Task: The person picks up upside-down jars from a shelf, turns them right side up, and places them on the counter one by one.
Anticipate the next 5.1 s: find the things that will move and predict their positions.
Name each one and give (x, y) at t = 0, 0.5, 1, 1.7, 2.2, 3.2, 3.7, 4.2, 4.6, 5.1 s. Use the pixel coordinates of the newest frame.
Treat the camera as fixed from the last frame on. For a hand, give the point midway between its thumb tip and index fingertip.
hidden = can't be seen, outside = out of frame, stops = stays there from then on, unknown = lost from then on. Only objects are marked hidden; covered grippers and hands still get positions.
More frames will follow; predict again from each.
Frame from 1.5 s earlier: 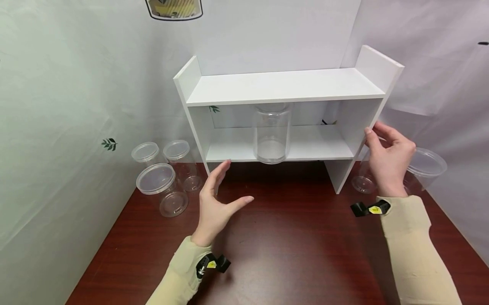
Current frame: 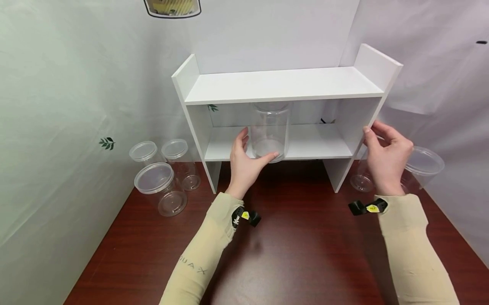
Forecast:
large clear plastic jar with lid: (270, 132) (270, 133) (271, 137) (268, 151) (267, 165) (270, 176) (274, 179) (284, 188) (288, 187) (293, 186)
left hand: (259, 139) (261, 139) (262, 147) (258, 164) (259, 178) (255, 184) (260, 182) (270, 187) (259, 178) (218, 157)
right hand: (369, 123) (369, 123) (370, 123) (369, 123) (369, 123) (349, 142) (295, 180) (290, 190) (295, 188) (302, 184)

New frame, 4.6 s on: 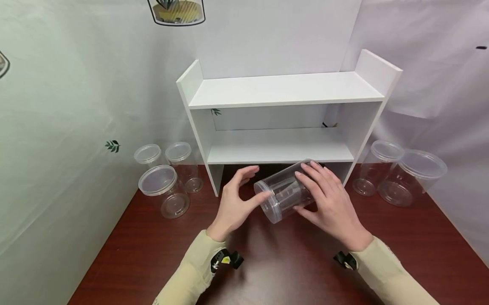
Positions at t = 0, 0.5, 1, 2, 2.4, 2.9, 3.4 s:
large clear plastic jar with lid: (289, 190) (294, 189) (302, 185) (347, 174) (374, 174) (394, 181) (390, 193)
left hand: (261, 181) (220, 159) (197, 152) (201, 141) (199, 137) (196, 134) (194, 134)
right hand: (296, 191) (304, 187) (311, 186) (350, 185) (376, 185) (395, 196) (393, 206)

